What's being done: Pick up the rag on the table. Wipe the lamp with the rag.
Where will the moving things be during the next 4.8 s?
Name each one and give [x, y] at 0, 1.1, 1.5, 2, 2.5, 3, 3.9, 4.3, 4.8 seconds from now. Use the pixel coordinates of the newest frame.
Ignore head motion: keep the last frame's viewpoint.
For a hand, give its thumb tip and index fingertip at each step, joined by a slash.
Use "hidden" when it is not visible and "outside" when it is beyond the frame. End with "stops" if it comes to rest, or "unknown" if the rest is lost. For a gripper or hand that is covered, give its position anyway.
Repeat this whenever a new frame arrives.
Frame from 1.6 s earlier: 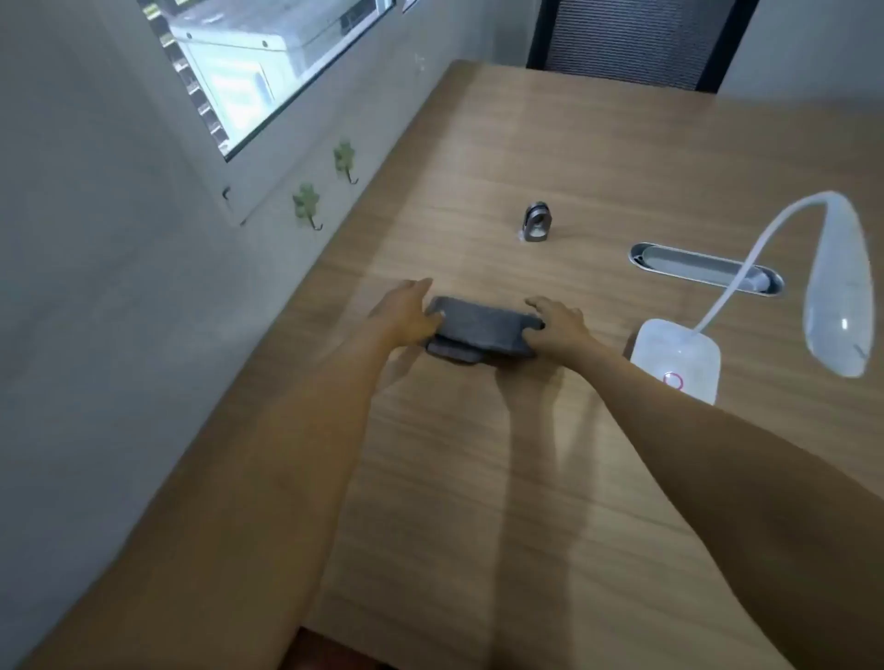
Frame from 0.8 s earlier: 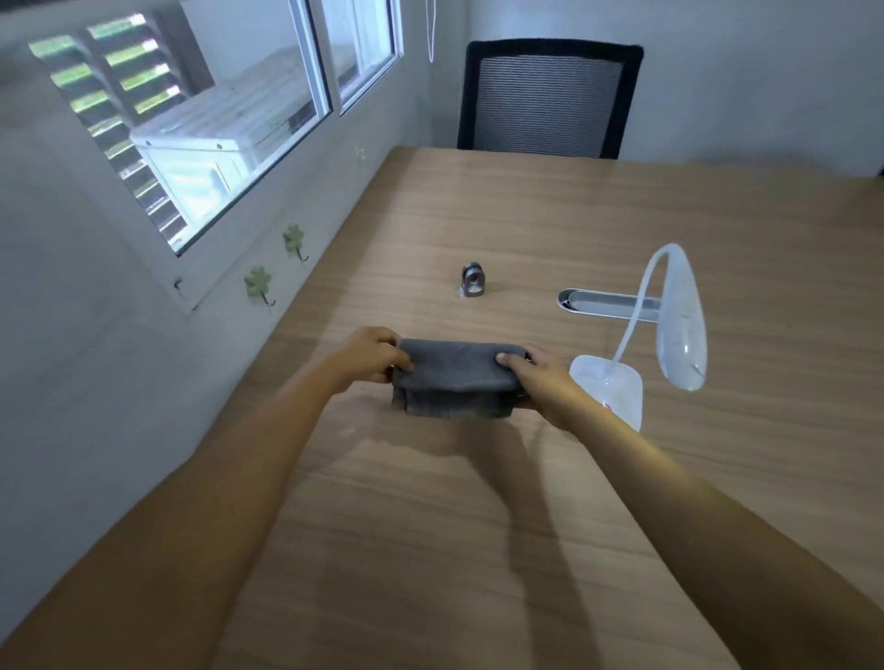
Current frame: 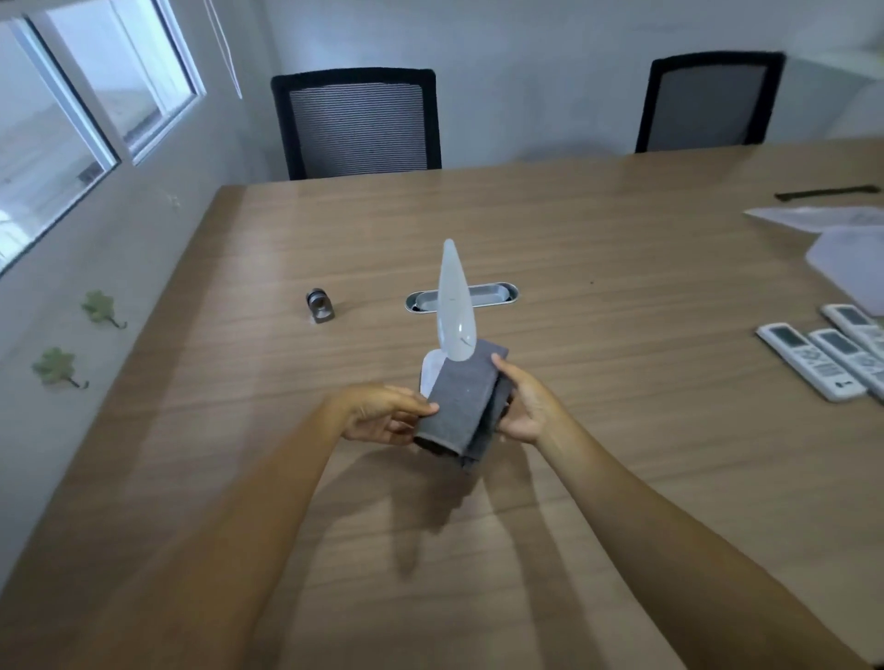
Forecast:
folded grey rag: [464, 403] [523, 267] [512, 308] [550, 326] [602, 325] [560, 307] [538, 309] [516, 300] [532, 323]
left hand: [435, 411]/[430, 411] [467, 232]/[456, 247] [459, 241]/[455, 252] [465, 237]/[458, 245] [466, 240]/[457, 246] [466, 241]/[456, 249] [463, 238]/[458, 247] [465, 243]/[461, 255] [463, 237]/[462, 246]
right hand: [482, 357]/[472, 370] [529, 237]/[529, 228] [511, 287]/[510, 273] [555, 302]/[544, 288] [596, 282]/[580, 272] [563, 280]/[554, 263] [541, 290]/[538, 275] [518, 275]/[514, 255] [532, 305]/[525, 288]

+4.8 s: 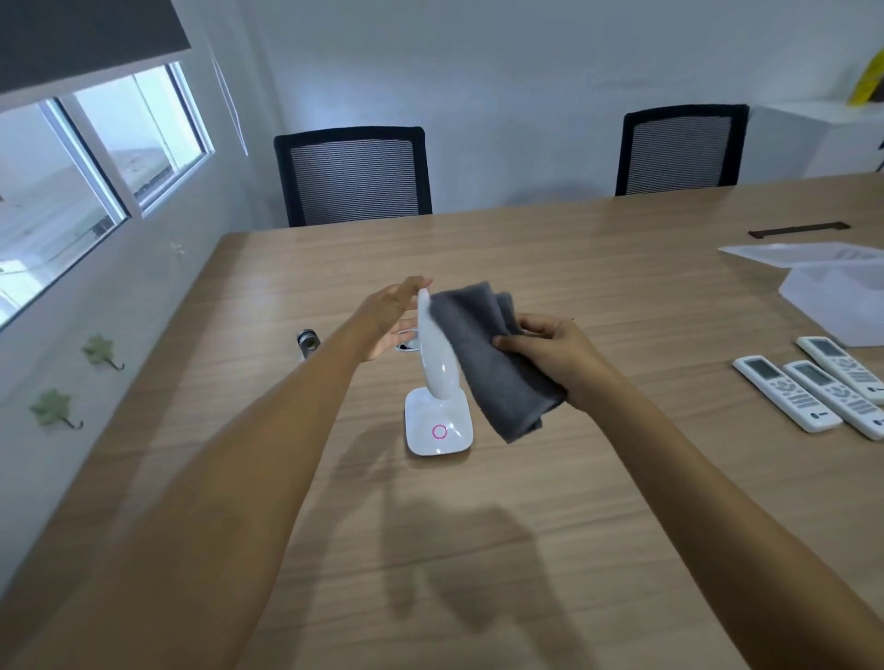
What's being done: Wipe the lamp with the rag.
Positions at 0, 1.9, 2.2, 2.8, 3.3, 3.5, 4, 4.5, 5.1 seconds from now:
folded grey rag: [495, 361] [416, 418] [415, 398] [482, 435] [470, 401] [479, 409] [473, 365] [463, 418] [414, 438]
right hand: [494, 343]/[487, 328] [399, 425]/[400, 411] [412, 407]/[423, 400] [488, 422]/[494, 419] [471, 376]/[467, 383] [487, 391]/[485, 392] [467, 368]/[460, 366] [467, 389]/[465, 395] [438, 444]/[432, 437]

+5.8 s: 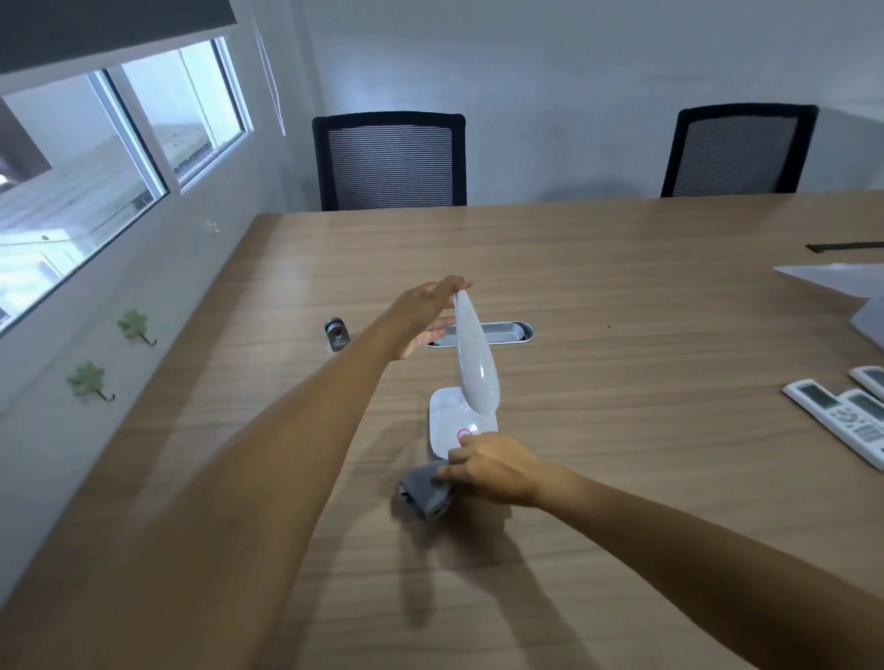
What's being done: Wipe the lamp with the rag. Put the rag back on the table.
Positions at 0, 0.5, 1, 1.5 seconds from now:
folded grey rag: [431, 489] [444, 475] [389, 469] [271, 473]
left hand: [471, 283]/[470, 292] [437, 274]/[441, 289] [322, 479]/[336, 442] [215, 475]/[219, 472]
right hand: [487, 495]/[464, 488] [447, 446]/[418, 450] [383, 444]/[357, 447] [311, 473]/[309, 454]

